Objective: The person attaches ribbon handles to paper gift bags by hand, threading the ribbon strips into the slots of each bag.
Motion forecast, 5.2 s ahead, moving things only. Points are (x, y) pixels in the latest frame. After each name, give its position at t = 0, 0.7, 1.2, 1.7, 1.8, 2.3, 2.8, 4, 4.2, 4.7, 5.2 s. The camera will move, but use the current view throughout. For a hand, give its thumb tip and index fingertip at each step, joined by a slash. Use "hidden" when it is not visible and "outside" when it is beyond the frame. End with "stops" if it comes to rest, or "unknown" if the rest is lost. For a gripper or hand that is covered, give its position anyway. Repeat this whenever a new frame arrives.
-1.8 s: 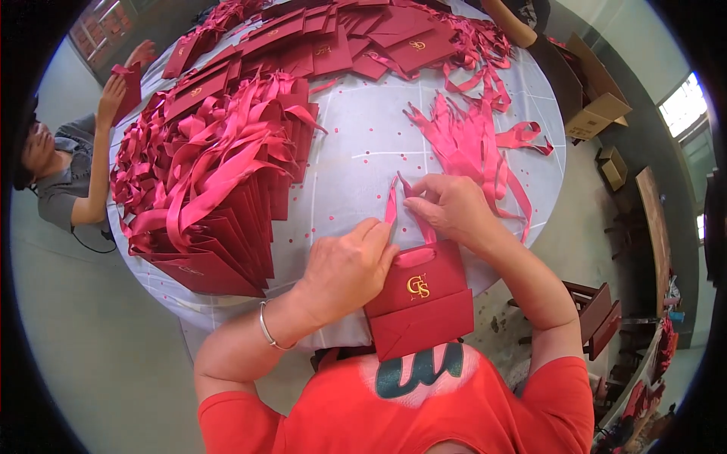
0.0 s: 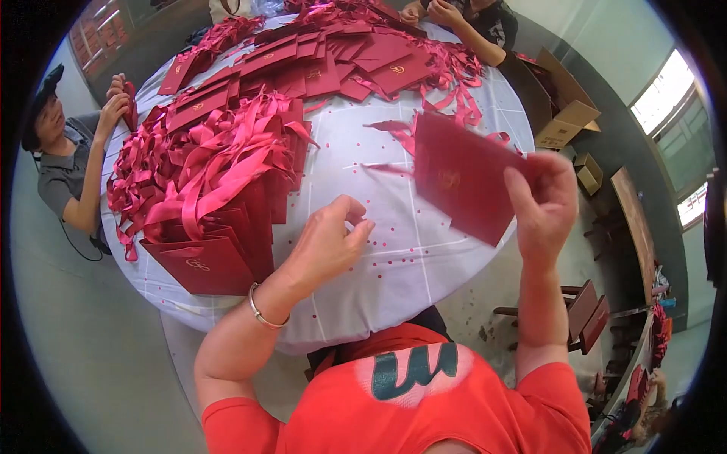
red paper gift bag: (466, 179) (382, 257) (389, 256) (388, 256) (387, 256) (385, 259) (385, 259) (383, 260) (384, 257) (384, 258) (388, 266)
pink ribbon strip: (389, 170) (393, 180) (393, 177) (391, 176) (390, 176) (387, 178) (387, 178) (395, 182) (397, 181) (397, 181) (398, 188)
pink ribbon strip: hidden hidden (431, 165) (419, 154) (414, 148) (411, 180) (383, 210) (394, 252) (392, 252) (393, 254) (409, 240)
left hand: (365, 221)/(358, 217) (350, 215)/(348, 205) (357, 223)/(356, 209) (360, 222)/(359, 211) (360, 221)/(359, 211) (375, 216)/(378, 212) (369, 201)/(369, 206) (380, 215)/(380, 208) (387, 221)/(389, 223) (392, 221)/(397, 224) (395, 219)/(399, 227)
right hand: (504, 177)/(520, 163) (391, 270)/(396, 253) (428, 158)/(437, 156) (420, 155)/(426, 154) (423, 150)/(428, 153) (409, 179)/(407, 171) (404, 229)/(402, 210) (407, 262)/(403, 250) (409, 267)/(401, 251) (411, 270)/(402, 254) (413, 245)/(414, 236)

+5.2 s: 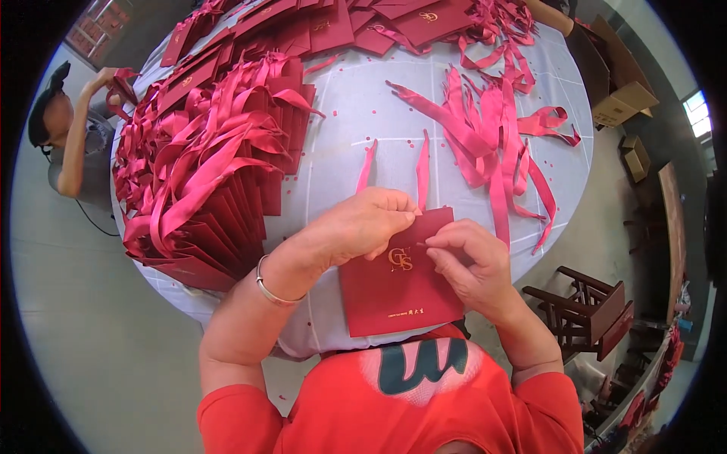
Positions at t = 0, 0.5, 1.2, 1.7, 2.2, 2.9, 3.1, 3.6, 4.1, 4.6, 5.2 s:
red paper gift bag: (399, 275) (404, 278) (404, 289) (399, 289) (398, 291) (401, 295) (402, 299) (405, 301) stops
pink ribbon strip: (423, 173) (426, 174) (425, 182) (427, 184) (427, 185) (428, 181) (435, 186) (381, 193) (385, 195) (383, 191) (386, 187)
pink ribbon strip: (429, 244) (445, 225) (432, 229) (439, 241) (430, 244) (429, 239) (476, 265) (466, 265) (462, 265) (455, 266) (482, 297)
left hand: (415, 215)/(420, 222) (416, 220)/(423, 229) (424, 246)/(423, 250) (424, 243)/(420, 241) (419, 245)/(422, 236) (421, 240)/(428, 233) (426, 250)/(426, 239) (429, 255)/(427, 247) (431, 257)/(432, 248) (431, 253)/(433, 250) (431, 247)/(431, 244)
right hand: (433, 251)/(435, 243) (449, 225)/(448, 218) (439, 230)/(441, 224) (447, 246)/(452, 239) (440, 253)/(445, 247) (437, 242)/(444, 230) (444, 227)/(445, 219) (434, 210)/(431, 193) (449, 146)/(450, 136) (483, 270)/(481, 236) (529, 350)/(517, 313)

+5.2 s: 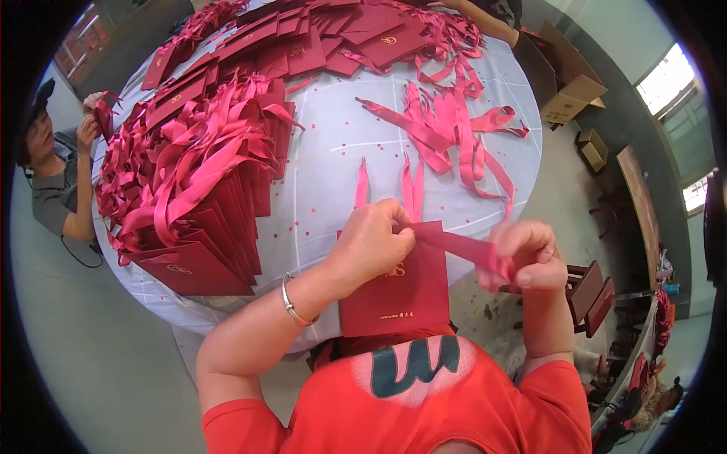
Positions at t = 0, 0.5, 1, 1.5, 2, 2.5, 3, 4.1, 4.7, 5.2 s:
red paper gift bag: (394, 284) (391, 280) (388, 272) (410, 269) (413, 263) (401, 262) (408, 264) (408, 265) (409, 272) (424, 271)
pink ribbon strip: (460, 246) (440, 236) (403, 217) (411, 210) (418, 212) (398, 223) (387, 229) (390, 238) (385, 239) (430, 257)
left hand: (407, 232)/(407, 231) (401, 230)/(408, 226) (376, 219)/(385, 208) (358, 223)/(368, 217) (361, 238)/(377, 231) (357, 238)/(370, 239) (375, 257)/(385, 251) (377, 254)/(378, 239) (372, 252)/(380, 240) (381, 258)/(375, 243)
right hand: (513, 285)/(493, 251) (477, 193)/(473, 188) (407, 220)/(411, 210) (413, 216)/(418, 207) (420, 222)/(419, 203) (397, 237)/(395, 218) (396, 236)/(393, 225) (400, 245)/(400, 235) (394, 237)/(401, 228) (389, 236)/(372, 230)

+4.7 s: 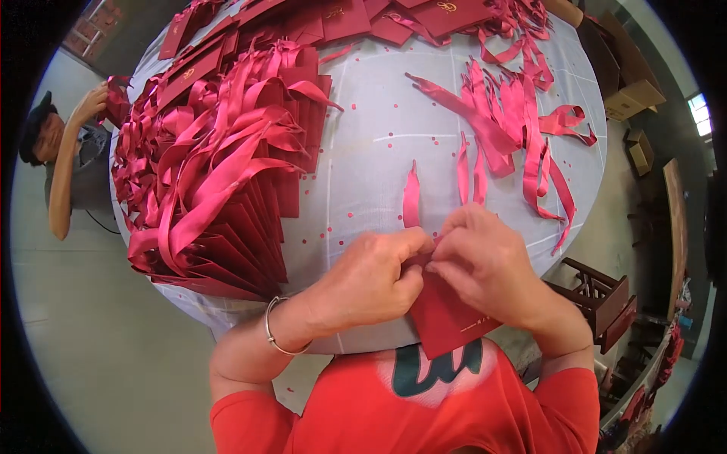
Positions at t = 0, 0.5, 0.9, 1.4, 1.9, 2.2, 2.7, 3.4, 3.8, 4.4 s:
red paper gift bag: (450, 301) (464, 297) (465, 304) (467, 303) (474, 301) (467, 295) (450, 295) (449, 296) (440, 296) (447, 290)
pink ribbon strip: (411, 196) (410, 199) (410, 204) (408, 205) (420, 216) (409, 205) (401, 197) (407, 193) (397, 182) (416, 171)
pink ribbon strip: (429, 261) (475, 280) (474, 307) (480, 313) (462, 266) (462, 257) (437, 259) (440, 258) (439, 255) (455, 245)
left hand: (412, 270)/(423, 256) (421, 277)/(417, 261) (421, 280)/(419, 267) (421, 281)/(420, 271) (425, 286)/(425, 275) (415, 267)/(413, 256) (417, 241)/(399, 248) (411, 224)/(400, 236) (407, 204)/(407, 204) (410, 203)/(398, 183)
right hand: (440, 260)/(450, 252) (435, 254)/(415, 240) (424, 238)/(422, 217) (438, 279)/(420, 261) (409, 172)/(413, 151) (471, 166)/(480, 152) (478, 261)/(495, 240) (479, 263)/(498, 241) (473, 269)/(494, 248) (490, 249)/(494, 232)

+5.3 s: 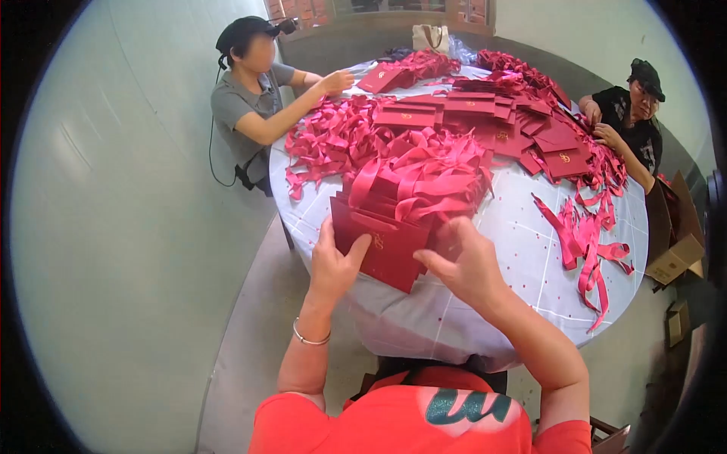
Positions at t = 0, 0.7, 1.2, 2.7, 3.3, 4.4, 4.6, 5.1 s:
red paper gift bag: hidden hidden hidden (555, 148) (560, 142) (523, 236) (517, 237) (545, 240)
red paper gift bag: hidden hidden hidden (544, 137) (550, 136) (496, 245) stops
left hand: (364, 235)/(343, 209) (373, 243)/(360, 202) (478, 302)/(496, 257) (519, 332)/(525, 316) (524, 332)/(527, 318) (537, 290)/(541, 243) (543, 303)/(555, 251) (549, 290)/(554, 244)
right hand: (418, 257)/(441, 238) (434, 285)/(452, 263) (541, 227)/(543, 225) (557, 146)/(569, 157) (558, 138)/(560, 142) (530, 228)/(528, 203) (521, 268)/(521, 236) (533, 292)/(538, 266)

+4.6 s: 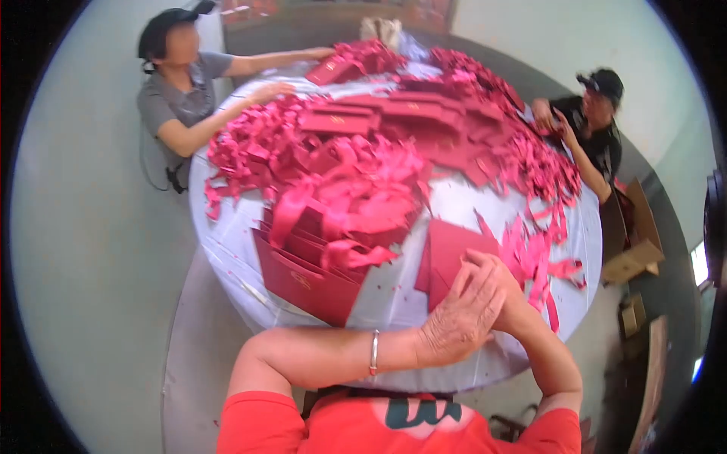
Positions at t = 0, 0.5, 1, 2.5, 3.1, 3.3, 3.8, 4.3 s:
red paper gift bag: (460, 263) (492, 269) (461, 342) (443, 364) (452, 370) stops
pink ribbon strip: hidden hidden (560, 312) (552, 306) (545, 322) (544, 324) (536, 319) (534, 318)
left hand: (488, 336)/(503, 286) (495, 330)/(503, 284) (473, 306)/(484, 289) (468, 331)/(457, 322) (470, 338)/(478, 339) (472, 344)/(480, 341) (465, 346)/(474, 343) (470, 346)/(473, 346)
right hand: (463, 298)/(465, 263) (476, 325)/(483, 299) (445, 376)/(462, 354) (563, 235)/(560, 231) (490, 328)/(489, 318) (491, 331)/(490, 322) (485, 334)/(487, 326) (480, 337)/(482, 328)

